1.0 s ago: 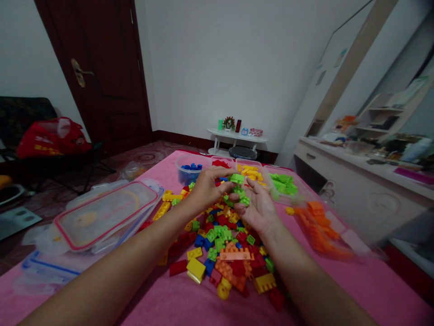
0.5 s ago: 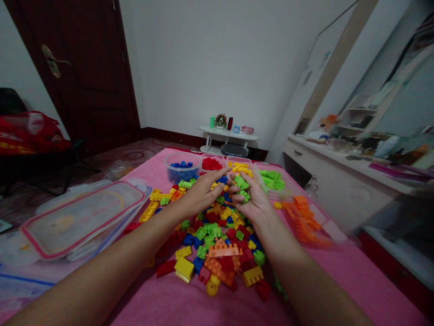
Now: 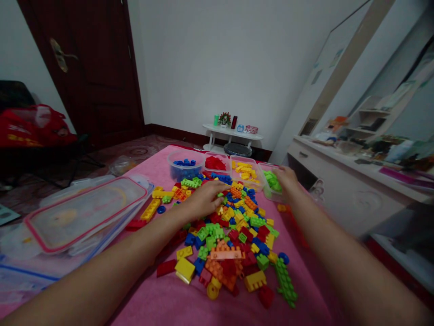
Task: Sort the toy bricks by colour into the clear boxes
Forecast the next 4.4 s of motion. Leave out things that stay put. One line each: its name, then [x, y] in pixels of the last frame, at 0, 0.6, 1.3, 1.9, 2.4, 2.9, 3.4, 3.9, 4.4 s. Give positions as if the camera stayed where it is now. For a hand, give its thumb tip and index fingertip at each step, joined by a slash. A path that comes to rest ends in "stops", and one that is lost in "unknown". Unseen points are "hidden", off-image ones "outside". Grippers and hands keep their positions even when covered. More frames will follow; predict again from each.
small bunch of orange bricks: [236, 190] [237, 189] [233, 190] [290, 189] hidden hidden hidden hidden hidden
handful of orange bricks: [181, 193] [181, 193] [181, 193] [181, 193] [181, 193] [181, 193] [182, 197] [185, 196] [217, 186]
long flat orange bricks: [226, 254] [226, 254] [226, 254] [226, 254] [228, 255] [219, 260] [220, 264] stops
left hand: [221, 199]/[232, 189] [219, 195]/[225, 192] [224, 190]/[225, 180] [222, 190]/[223, 192] [230, 262]/[235, 248] [220, 254]/[222, 244] [194, 184]/[196, 179] [180, 202]/[187, 196] [221, 193]/[217, 191]
right hand: [273, 165]/[274, 167] [242, 189]/[242, 184] [237, 191]/[238, 191] [297, 190]/[296, 186] [273, 207]/[269, 201] [233, 189]/[232, 190] [231, 191]/[229, 193] [229, 193]/[228, 196] [213, 190]/[214, 179]

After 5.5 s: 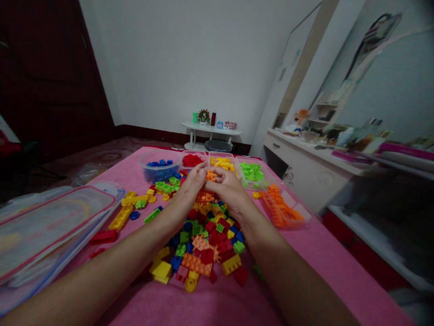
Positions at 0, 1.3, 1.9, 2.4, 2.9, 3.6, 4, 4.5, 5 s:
handful of orange bricks: [211, 177] [270, 195] hidden hidden hidden hidden hidden hidden hidden
handful of yellow bricks: hidden hidden hidden hidden hidden [179, 196] [174, 196] [178, 180] [204, 179]
left hand: [204, 169]/[208, 165] [201, 169]/[204, 170] [186, 188]/[191, 187] [182, 202]/[200, 198] unknown
right hand: [201, 181]/[200, 172] [270, 191]/[264, 189] [203, 192]/[200, 191] [206, 205]/[202, 201] [209, 202]/[209, 202] [227, 208]/[230, 204] [220, 214]/[222, 209] [208, 185]/[209, 180] [218, 167]/[197, 180]

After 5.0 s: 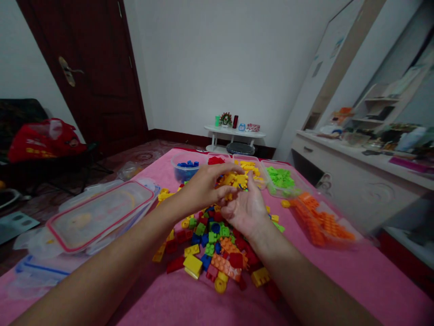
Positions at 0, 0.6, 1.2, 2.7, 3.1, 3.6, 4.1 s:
handful of yellow bricks: [235, 182] [251, 163] hidden hidden hidden hidden hidden
bunch of orange bricks: hidden hidden hidden [219, 206] [225, 183] [251, 186] [261, 182]
long flat orange bricks: [227, 261] [227, 261] [227, 261] [227, 261] [227, 261] [227, 261] [236, 259]
left hand: [234, 187]/[243, 173] [222, 176]/[223, 165] [221, 190]/[224, 184] [203, 212]/[208, 209] [216, 188]/[211, 187] [229, 209]/[231, 200] [225, 272]/[233, 254]
right hand: [249, 171]/[228, 182] [260, 149]/[244, 156] [280, 197]/[279, 196] [230, 212]/[228, 210] [230, 181]/[229, 177] [240, 171]/[238, 172] [250, 166]/[250, 171]

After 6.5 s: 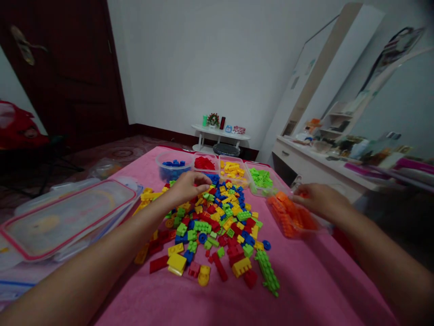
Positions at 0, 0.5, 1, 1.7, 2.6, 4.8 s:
few small orange bricks: hidden [202, 212] [205, 206] hidden [232, 188] hidden
left hand: [209, 188]/[211, 187] [192, 210]/[194, 212] [198, 203]/[202, 203] [200, 200]/[203, 200] [201, 211]/[204, 210] [215, 191]/[219, 189]
right hand: [291, 197]/[296, 199] [215, 206]/[209, 208] [217, 208]/[213, 209] [221, 204]/[219, 205] [231, 174]/[227, 176] unknown

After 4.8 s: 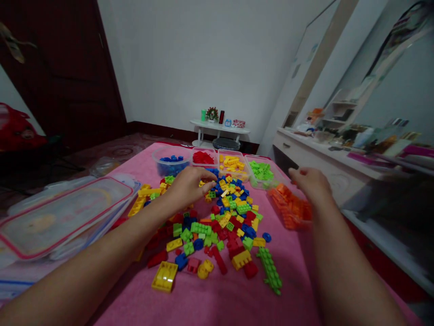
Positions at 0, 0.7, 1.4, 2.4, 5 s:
handful of red bricks: hidden hidden [253, 205] [210, 193] [204, 158]
left hand: [214, 185]/[218, 183] [213, 207]/[217, 204] [219, 221]/[222, 213] [214, 175]/[220, 188] [214, 137]/[211, 134]

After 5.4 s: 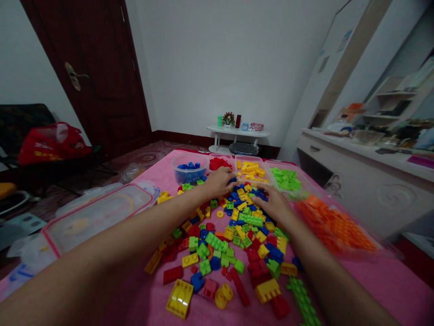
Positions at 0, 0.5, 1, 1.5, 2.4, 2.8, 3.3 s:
handful of blue bricks: hidden hidden hidden hidden [241, 209] [248, 206] [232, 199]
left hand: [236, 184]/[237, 177] [227, 196]/[228, 198] [218, 203]/[221, 204] [219, 215]/[223, 215] [228, 186]/[227, 189] [231, 185]/[232, 188] [230, 179]/[244, 203]
right hand: [254, 196]/[256, 186] [238, 213]/[232, 198] [247, 205]/[240, 203] [243, 203]/[237, 201] [242, 213]/[235, 207] [249, 209]/[244, 203] [236, 187]/[232, 180]

